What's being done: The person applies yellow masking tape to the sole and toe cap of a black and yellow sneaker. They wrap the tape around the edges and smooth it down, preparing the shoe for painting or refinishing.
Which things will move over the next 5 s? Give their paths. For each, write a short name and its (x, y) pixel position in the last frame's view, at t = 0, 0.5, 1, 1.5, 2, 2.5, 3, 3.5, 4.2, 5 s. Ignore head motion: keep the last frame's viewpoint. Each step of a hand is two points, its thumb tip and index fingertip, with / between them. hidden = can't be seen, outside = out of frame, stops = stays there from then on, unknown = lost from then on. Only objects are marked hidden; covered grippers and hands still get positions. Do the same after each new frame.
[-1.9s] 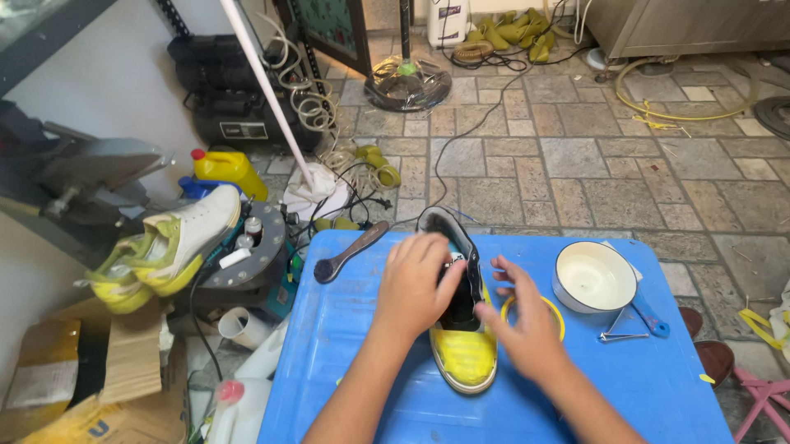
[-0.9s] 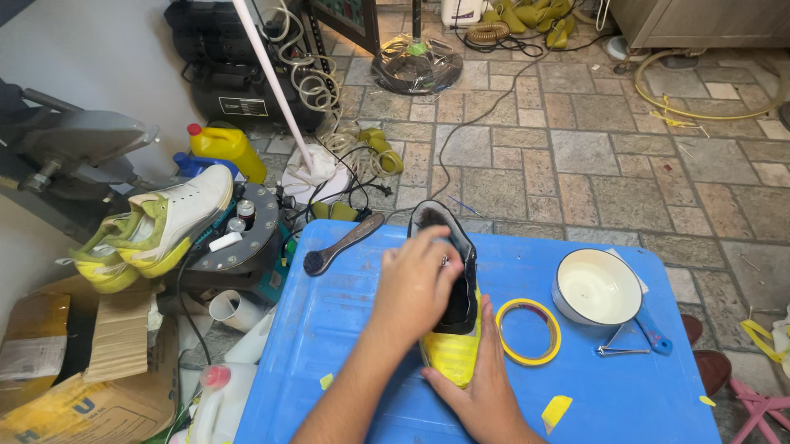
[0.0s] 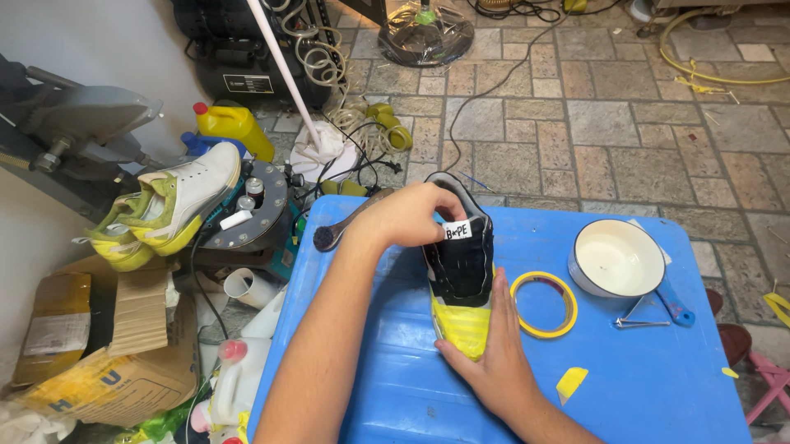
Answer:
yellow masking tape roll: (542, 305) (542, 305) (542, 305) (544, 310) (538, 321) (545, 295) (535, 319) (522, 304) (518, 313) (516, 316)
left hand: (437, 233)/(460, 222) (433, 312)/(429, 293) (428, 289)/(419, 282) (545, 359)/(542, 332) (530, 367)/(539, 347) (473, 300)/(476, 297) (471, 310)/(459, 288) (424, 291)/(400, 278) (426, 292)/(403, 283) (428, 295)/(404, 286)
right hand: (439, 344)/(504, 274) (520, 323)/(527, 305) (562, 303)/(575, 270) (547, 319)/(546, 308) (539, 333)/(527, 310) (556, 320)/(566, 280) (523, 319)/(526, 284) (537, 289)/(542, 293) (529, 304)/(538, 303) (530, 305)/(537, 305)

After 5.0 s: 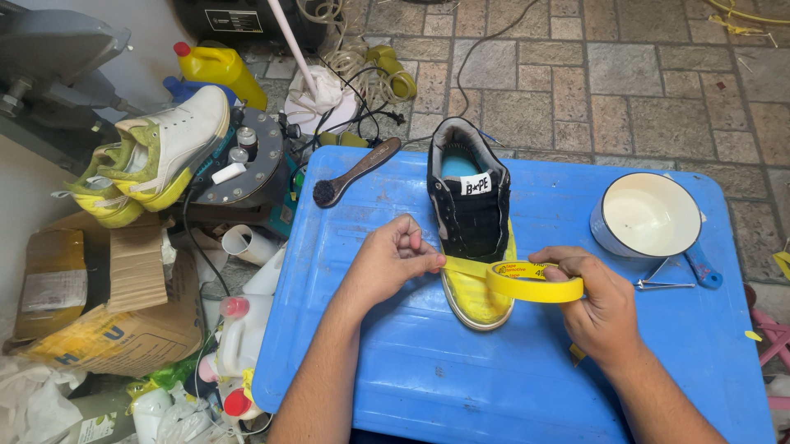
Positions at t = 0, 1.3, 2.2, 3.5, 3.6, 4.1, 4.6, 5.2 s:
yellow masking tape roll: (535, 281) (535, 271) (530, 273) (532, 273) (533, 274) (548, 268) (555, 265) (555, 263)
left hand: (439, 259)/(414, 250) (447, 263)/(439, 250) (439, 258)/(435, 244) (473, 270)/(477, 238) (472, 274)/(479, 241) (474, 269)/(480, 250) (477, 265)/(480, 252) (495, 264)/(485, 252)
right hand: (548, 270)/(555, 270) (538, 275)/(556, 259) (540, 276)/(555, 252) (541, 276)/(552, 254) (543, 276)/(553, 254) (570, 274)/(571, 256) (584, 272)/(583, 248) (593, 270)/(585, 251)

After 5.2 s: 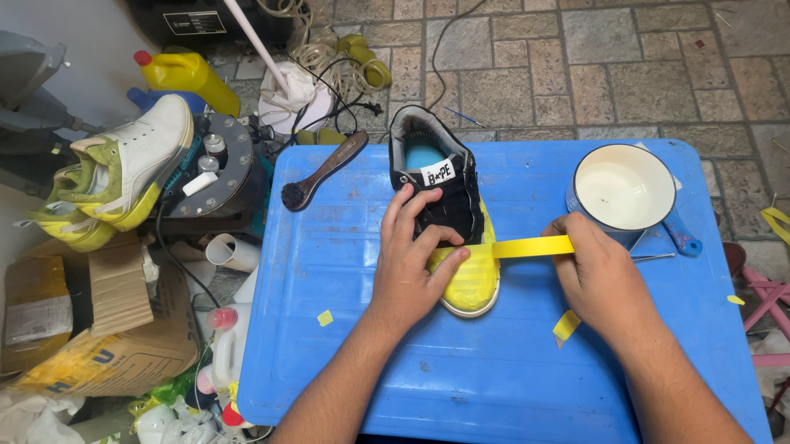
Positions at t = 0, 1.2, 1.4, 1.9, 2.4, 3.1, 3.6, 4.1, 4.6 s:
small blade wrapped in yellow tape: (565, 327) (565, 327) (565, 327) (565, 327) (557, 326) (506, 272) (501, 261) (511, 272) (507, 263)
left hand: (466, 255)/(455, 244) (464, 266)/(500, 249) (479, 260)/(492, 244) (521, 244)/(525, 234) (518, 247)/(520, 236) stops
right hand: (567, 251)/(557, 233) (567, 248)/(560, 226) (565, 248)/(565, 225) (564, 254)/(569, 214) (571, 329)/(564, 311) (499, 287)/(512, 275) (498, 280)/(505, 268) (508, 299)/(519, 292) (503, 288)/(513, 285)

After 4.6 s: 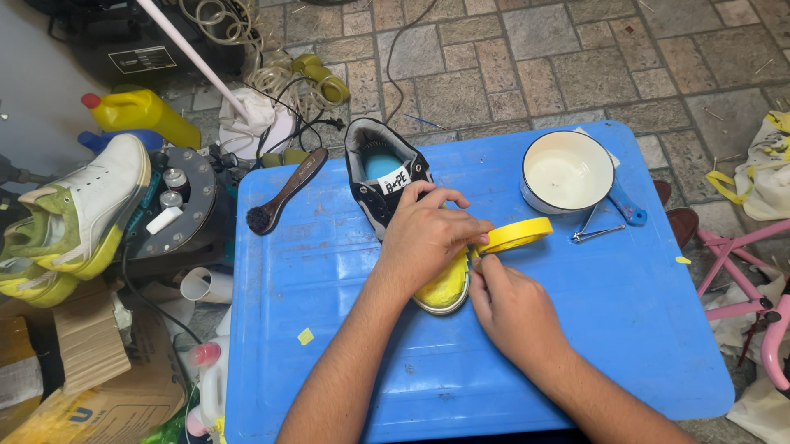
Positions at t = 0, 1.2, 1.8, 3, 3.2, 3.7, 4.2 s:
yellow masking tape roll: (515, 234) (506, 282) (514, 271) (473, 262) (476, 256) (475, 259) (483, 260)
small blade wrapped in yellow tape: (475, 255) (556, 249) (548, 246) (548, 246) hidden hidden hidden
left hand: (481, 241)/(487, 229) (386, 223)/(413, 203) (388, 264)/(376, 253) (420, 252)/(420, 246) (406, 250)/(404, 248) (366, 247)/(377, 253) (374, 250)/(380, 255)
right hand: (474, 280)/(483, 276) (557, 261)/(569, 261) (506, 315)/(506, 294) (497, 298)/(482, 286) (493, 300)/(487, 274) (474, 265)/(469, 249) (491, 291)/(500, 255)

